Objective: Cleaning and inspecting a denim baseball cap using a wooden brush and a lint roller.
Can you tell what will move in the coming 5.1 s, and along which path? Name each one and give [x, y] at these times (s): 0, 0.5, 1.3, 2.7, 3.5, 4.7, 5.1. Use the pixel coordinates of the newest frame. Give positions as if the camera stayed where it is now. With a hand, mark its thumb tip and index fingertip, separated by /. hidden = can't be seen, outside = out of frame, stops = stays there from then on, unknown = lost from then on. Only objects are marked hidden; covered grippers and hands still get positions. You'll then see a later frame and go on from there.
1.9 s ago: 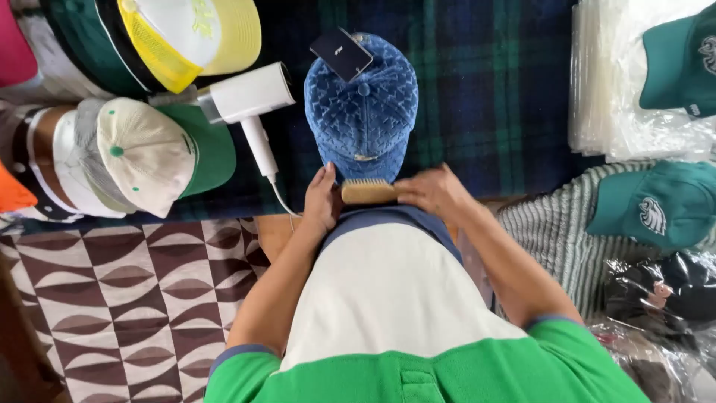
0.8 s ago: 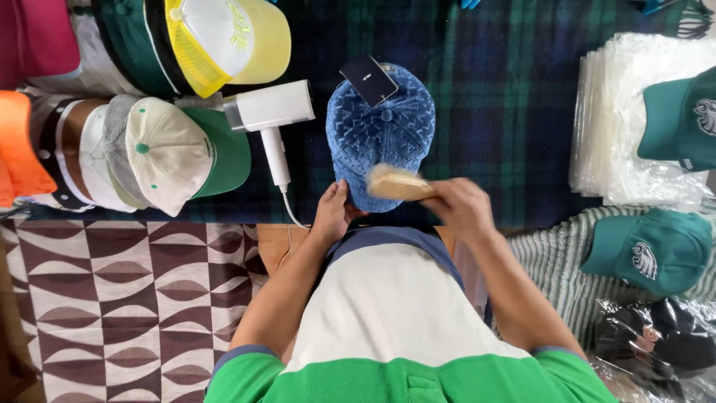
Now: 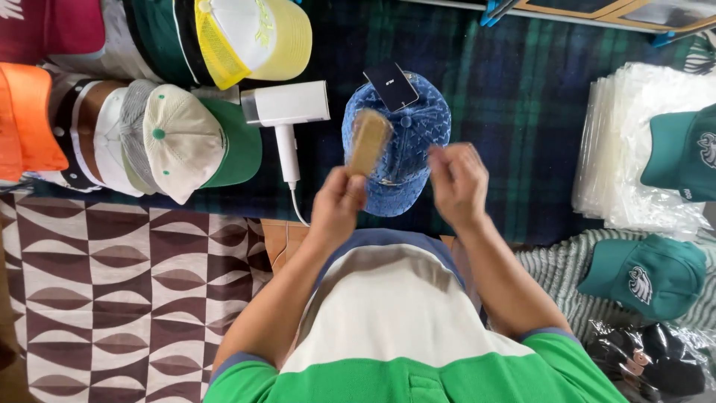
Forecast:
blue denim baseball cap: [397, 140] [392, 142] [387, 142] [382, 143] [390, 139] [391, 131] [393, 132]
wooden brush: [365, 154] [357, 159] [285, 132] [348, 166] [348, 100] [371, 73] [399, 57]
left hand: [362, 178]/[364, 184] [352, 175]/[352, 194] [283, 138]/[266, 135] [338, 172]/[330, 169] [332, 117]/[332, 102] [355, 81]/[350, 83] [385, 59]/[388, 61]
right hand: [432, 156]/[434, 163] [429, 94]/[424, 78] [429, 92]/[426, 76] [381, 104]/[404, 56] [416, 137]/[426, 145] [413, 135]/[416, 120] [412, 137]/[413, 123]

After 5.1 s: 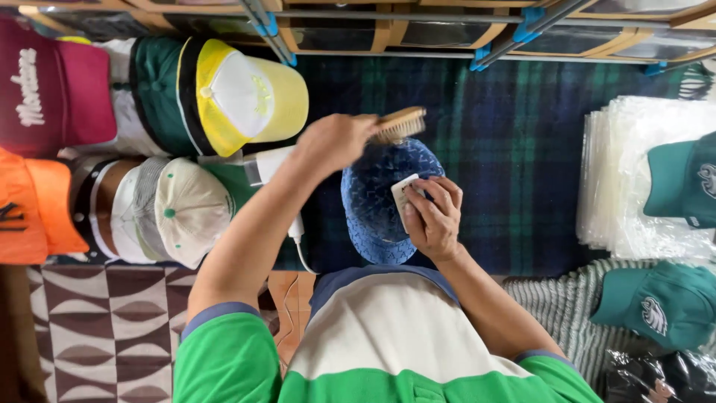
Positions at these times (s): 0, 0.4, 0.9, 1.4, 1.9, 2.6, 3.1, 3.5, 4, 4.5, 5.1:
wooden brush: [387, 127] [394, 127] [394, 153] [401, 121] [403, 127] [381, 130] [395, 127] [386, 155] [334, 166] [324, 198] [343, 206]
left hand: [374, 131]/[377, 128] [383, 126]/[378, 132] [377, 166]/[380, 142] [387, 133]/[390, 115] [391, 121]/[386, 127] [366, 139]/[367, 137] [386, 131]/[380, 138] [371, 165]/[365, 161] [322, 180]/[319, 170] [318, 217]/[311, 201] [341, 229]/[336, 209]
right hand: [405, 204]/[406, 190] [407, 203]/[406, 189] [408, 209]/[408, 197] [406, 210]/[406, 206] stops

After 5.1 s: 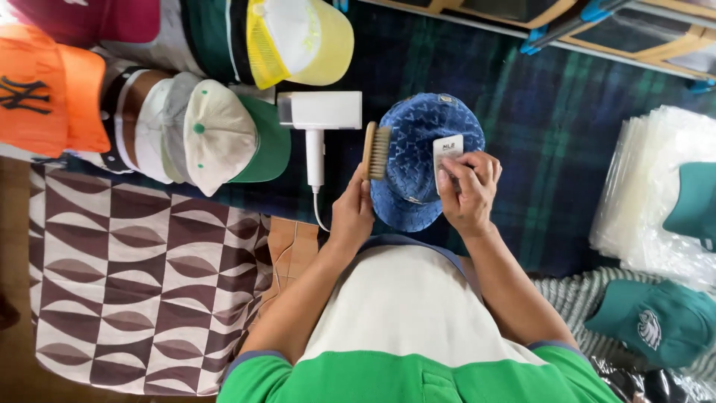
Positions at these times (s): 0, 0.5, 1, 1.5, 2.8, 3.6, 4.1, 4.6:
wooden brush: [373, 160] [378, 150] [422, 96] [389, 99] [381, 188] [385, 207] [404, 230] [491, 163]
left hand: [367, 182]/[365, 162] [369, 178]/[365, 151] [405, 106]/[418, 92] [382, 119]/[382, 94] [380, 198]/[378, 197] [350, 180]/[375, 192] [369, 188]/[372, 192] [366, 188]/[370, 192]
right hand: [442, 170]/[444, 162] [444, 168]/[446, 161] [447, 168]/[447, 162] [435, 182]/[449, 161] [396, 223]/[408, 212] [389, 228]/[405, 226] [421, 243]/[426, 230] [493, 185]/[502, 194]

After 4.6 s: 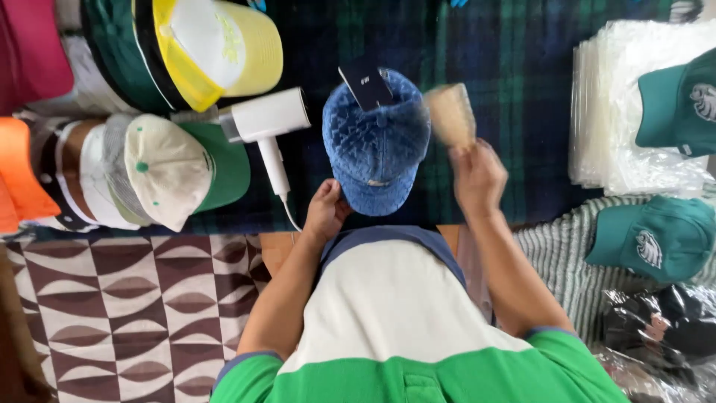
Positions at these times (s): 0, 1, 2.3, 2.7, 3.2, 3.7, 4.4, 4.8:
blue denim baseball cap: [375, 140] [387, 142] [379, 46] [379, 44] [385, 44] [386, 154] [393, 156] [392, 150]
wooden brush: [455, 125] [481, 116] [476, 121] stops
left hand: [335, 181]/[340, 185] [352, 123]/[347, 93] [330, 23]/[331, 19] [324, 43]/[324, 43] [327, 56]/[321, 48] [332, 181]/[340, 181] [353, 131]/[334, 91] [343, 151]/[345, 156]
right hand: [453, 148]/[465, 154] [472, 144]/[482, 139] [435, 21]/[426, 21] [432, 15]/[427, 23] [444, 25]/[460, 6] [441, 159]/[439, 168] [420, 118]/[416, 107] [380, 142]/[387, 127]

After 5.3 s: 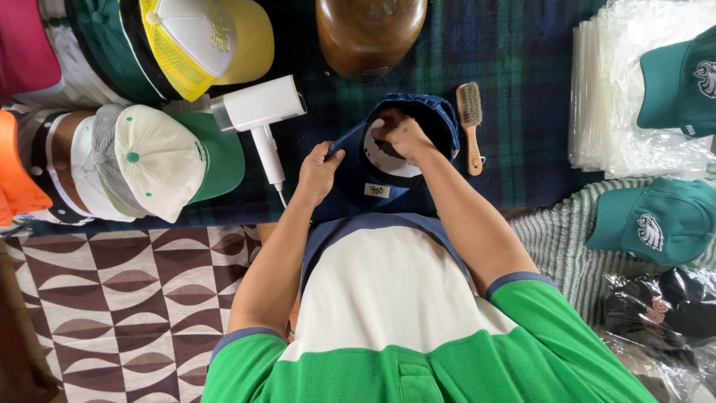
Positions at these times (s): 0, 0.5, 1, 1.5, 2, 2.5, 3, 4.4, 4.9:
blue denim baseball cap: [394, 148] [381, 138] [386, 159] [379, 161] [388, 137] [394, 143] stops
wooden brush: [471, 123] [471, 123] [471, 123] [471, 123] [524, 96] [382, 117] [376, 137] [385, 124] [382, 143]
cardboard cap insert: [383, 157] [384, 159] [432, 53] [399, 66] stops
left hand: [342, 149]/[342, 151] [331, 150]/[333, 154] [337, 173]/[338, 170] [333, 197]/[322, 186] [341, 161]/[337, 157] [355, 171]/[349, 164] [357, 174]/[351, 168] stops
right hand: [370, 127]/[376, 122] [380, 154]/[383, 144] outside [478, 63]/[473, 65] [511, 143]/[531, 125] [405, 132]/[406, 131] [392, 146]/[402, 147] [401, 140]/[408, 141] [394, 152]/[405, 155]

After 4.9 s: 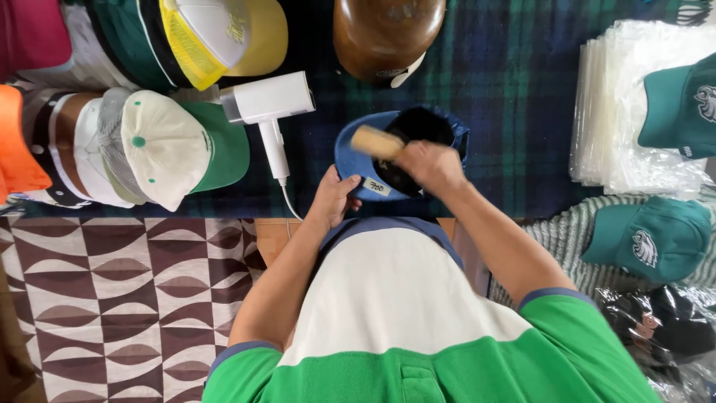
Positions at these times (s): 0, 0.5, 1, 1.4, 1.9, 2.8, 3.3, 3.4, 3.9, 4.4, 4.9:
blue denim baseball cap: [401, 151] [405, 145] [405, 143] [403, 145] [408, 144] [409, 139] [410, 140] [409, 144] [410, 144] [407, 143] [411, 138]
wooden brush: [387, 147] [359, 166] [364, 145] [381, 135] [391, 139] [384, 150] [382, 155] [394, 135] [378, 160] [385, 164] [378, 142]
right hand: [399, 156]/[409, 160] [373, 170]/[393, 170] [377, 159]/[390, 154] [388, 150]/[407, 152] [400, 152]/[420, 151] [397, 158]/[413, 158] [394, 163]/[413, 168] [402, 148]/[418, 153] [393, 167]/[410, 171] [396, 172]/[415, 171] [394, 158]/[409, 158]

